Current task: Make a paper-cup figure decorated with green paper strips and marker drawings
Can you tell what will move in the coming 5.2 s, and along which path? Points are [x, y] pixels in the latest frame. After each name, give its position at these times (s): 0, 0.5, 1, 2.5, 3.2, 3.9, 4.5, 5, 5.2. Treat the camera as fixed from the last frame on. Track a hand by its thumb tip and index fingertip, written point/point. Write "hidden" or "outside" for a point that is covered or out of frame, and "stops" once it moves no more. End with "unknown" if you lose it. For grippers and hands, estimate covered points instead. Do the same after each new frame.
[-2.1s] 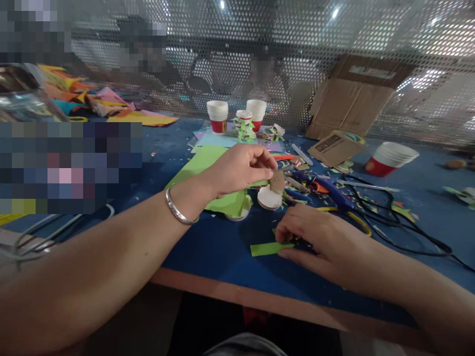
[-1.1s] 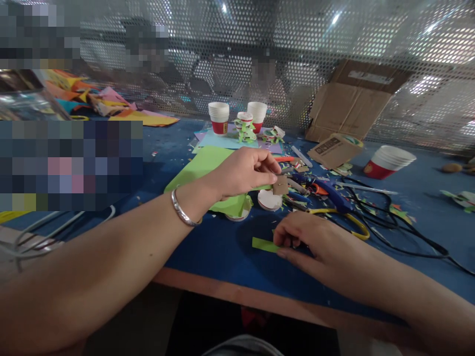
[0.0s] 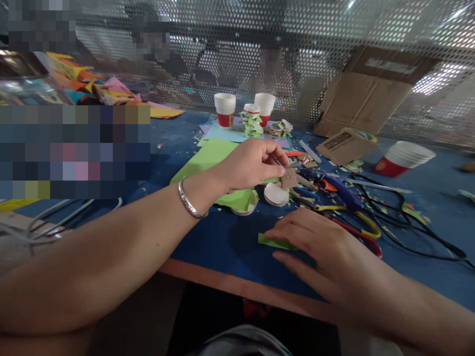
green paper strip: [275, 241] [262, 237] [279, 238] [281, 246] [279, 245] [271, 244] [306, 208] [300, 213] [300, 214]
green paper strip: [270, 181] [272, 181] [271, 182] [269, 180] [271, 180] [271, 181] [266, 179] [275, 189] [276, 190]
small brown cardboard piece: [289, 179] [288, 179] [288, 180] [287, 179] [288, 179] [288, 180] [294, 179] [301, 190] [302, 191]
left hand: [284, 173]/[288, 169] [283, 173]/[287, 169] [285, 174]/[287, 170] [282, 172]/[286, 168] [283, 173]/[287, 168] [283, 174]/[288, 170] [291, 174]/[297, 165] [298, 188]/[304, 176] [300, 187]/[307, 172]
right hand: [279, 253]/[262, 245] [266, 238]/[258, 236] [264, 238]/[257, 235] [299, 256]/[288, 247] [291, 244]/[265, 234] [273, 236]/[269, 241] [305, 197]/[308, 196] [304, 195]/[305, 177] [304, 198]/[304, 175]

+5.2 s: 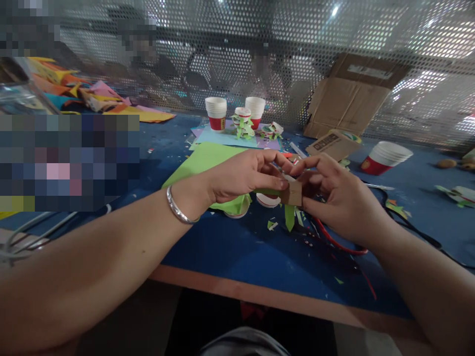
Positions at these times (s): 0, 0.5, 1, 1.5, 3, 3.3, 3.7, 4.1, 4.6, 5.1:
green paper strip: [290, 215] [287, 202] [301, 176] [289, 194] [283, 201] [283, 199] [286, 194] [291, 176] [289, 151] [285, 175]
green paper strip: [267, 192] [270, 185] [268, 180] [258, 188] [260, 200] [259, 200] [256, 195] [253, 190] [271, 188] [253, 185]
small brown cardboard piece: [292, 192] [299, 184] [290, 178] [281, 185] [283, 206] [281, 205] [281, 203] [277, 188] [289, 171] [275, 185]
left hand: [289, 189]/[295, 174] [294, 178]/[300, 159] [287, 172]/[288, 159] [281, 183]/[283, 175] [289, 198]/[290, 184] [282, 200]/[288, 185] [285, 203]/[291, 185] [281, 187]/[282, 173] [283, 171]/[275, 167] [276, 178]/[277, 173]
right hand: [294, 199]/[293, 177] [286, 195]/[296, 179] [294, 184]/[300, 182] [287, 195]/[295, 196] [281, 200]/[297, 203] [282, 200]/[294, 200] [283, 201]/[289, 206] [301, 172]/[302, 173] [294, 182]/[297, 168] [291, 188]/[293, 184]

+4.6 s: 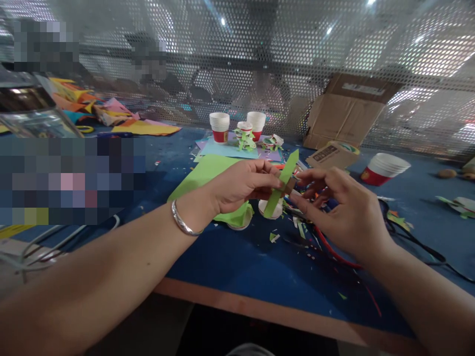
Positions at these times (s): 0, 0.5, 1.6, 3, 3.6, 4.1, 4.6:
green paper strip: [289, 166] [287, 187] [286, 197] [284, 192] [285, 191] [290, 190] [294, 194]
green paper strip: [273, 201] [255, 197] [266, 192] [268, 189] [269, 185] [268, 182] [270, 186]
small brown cardboard piece: [290, 185] [277, 197] [279, 197] [284, 194] [284, 194] [282, 190] [279, 193]
white paper cup bottom: [269, 210] [269, 210] [280, 199] [283, 198] [286, 188] [282, 184] [283, 186]
left hand: [285, 184]/[276, 180] [278, 190]/[279, 185] [281, 210]/[299, 171] [288, 212]/[298, 176] [292, 210]/[292, 176] [291, 207]/[289, 171] [291, 208]/[290, 171]
right hand: [295, 195]/[297, 181] [293, 200]/[295, 197] [294, 201]/[292, 188] [294, 193]/[300, 203] [292, 193]/[300, 199] [297, 189]/[299, 187] [298, 187]/[298, 184]

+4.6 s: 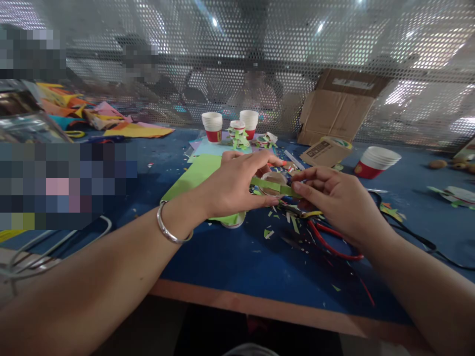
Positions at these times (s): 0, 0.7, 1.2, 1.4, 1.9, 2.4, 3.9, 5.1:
green paper strip: [286, 190] [275, 173] [275, 175] [274, 173] [276, 173] [275, 176] hidden [297, 207]
green paper strip: [262, 183] [253, 172] [253, 174] [253, 171] [254, 171] [255, 175] hidden hidden
white paper cup bottom with red edge: [232, 221] [232, 221] [236, 231] [253, 232] [256, 217] [267, 203] [282, 187] [270, 196]
white paper cup bottom: [273, 182] [259, 170] [259, 171] [258, 168] [259, 168] [259, 171] [261, 183] [265, 206]
left hand: [283, 205]/[281, 168] [268, 185]/[264, 163] [268, 185]/[263, 164] [267, 183]/[262, 159] [268, 184]/[263, 160] [270, 188]/[264, 157] [280, 203]/[287, 165] [291, 210]/[289, 182]
right hand: [290, 183]/[290, 181] [247, 233]/[242, 225] [253, 233]/[253, 240] [260, 230]/[268, 237] [265, 214]/[263, 206] [266, 215]/[265, 192] [278, 199]/[281, 180] [276, 209]/[271, 184]

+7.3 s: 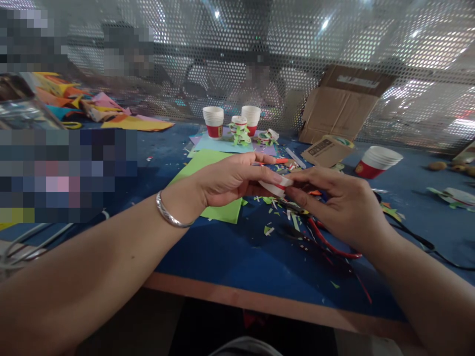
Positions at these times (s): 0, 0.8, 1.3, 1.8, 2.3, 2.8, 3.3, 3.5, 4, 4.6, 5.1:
white paper cup bottom with red edge: [275, 183] [275, 176] [279, 171] [283, 167] [284, 167] [285, 165] [285, 168] [286, 168] [287, 169] [287, 173] [285, 177]
white paper cup bottom: [272, 190] [274, 184] [279, 181] [283, 178] [282, 179] [282, 178] [282, 180] [284, 181] [286, 184] [290, 187] [284, 190]
left hand: [286, 178]/[282, 164] [280, 194]/[281, 155] [280, 191]/[283, 163] [295, 174]/[289, 162] [295, 168]/[284, 158] [291, 163]/[291, 166] [295, 163]/[290, 173] [297, 164]/[291, 176] [301, 169]/[291, 183] [304, 190]/[293, 188] [287, 177]/[298, 175]
right hand: [289, 191]/[281, 182] [292, 189]/[287, 170] [296, 184]/[292, 176] [303, 182]/[296, 174] [302, 183]/[297, 176] [303, 184]/[296, 177] [306, 182]/[295, 177] [305, 181]/[298, 177] [305, 179]/[300, 180] [304, 185]/[293, 176] [306, 189]/[290, 175]

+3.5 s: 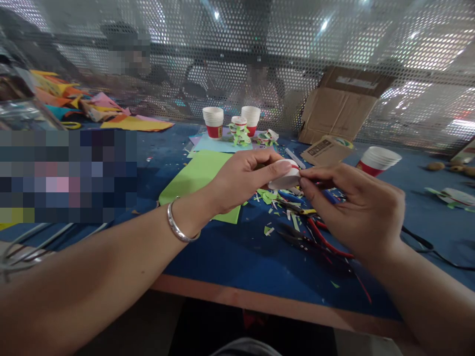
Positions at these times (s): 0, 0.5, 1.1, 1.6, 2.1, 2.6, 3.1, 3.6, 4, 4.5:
green paper strip: hidden [265, 171] [271, 177] [270, 178] [269, 178] [269, 178] [269, 177] [270, 176] [271, 175] [289, 158]
white paper cup bottom with red edge: [286, 168] [287, 169] [287, 173] [285, 177] [284, 179] [284, 177] [284, 182] [283, 185] [289, 180] [292, 174]
white paper cup bottom: [284, 181] [286, 184] [290, 187] [284, 190] [282, 193] [286, 193] [281, 195] [282, 197] [288, 190] [292, 183]
left hand: [296, 165]/[291, 176] [301, 169]/[290, 183] [304, 190]/[293, 188] [287, 177]/[298, 175] [281, 178]/[290, 187] [297, 195]/[295, 187] [287, 186]/[297, 182] [290, 192]/[297, 185] [289, 197]/[302, 159] [290, 188]/[282, 179]
right hand: [305, 182]/[298, 178] [305, 180]/[299, 180] [304, 186]/[293, 176] [305, 189]/[290, 175] [301, 189]/[285, 178] [301, 189]/[285, 183] [301, 192]/[284, 187] [298, 187]/[293, 185] [294, 185]/[296, 175] [296, 182]/[302, 175]

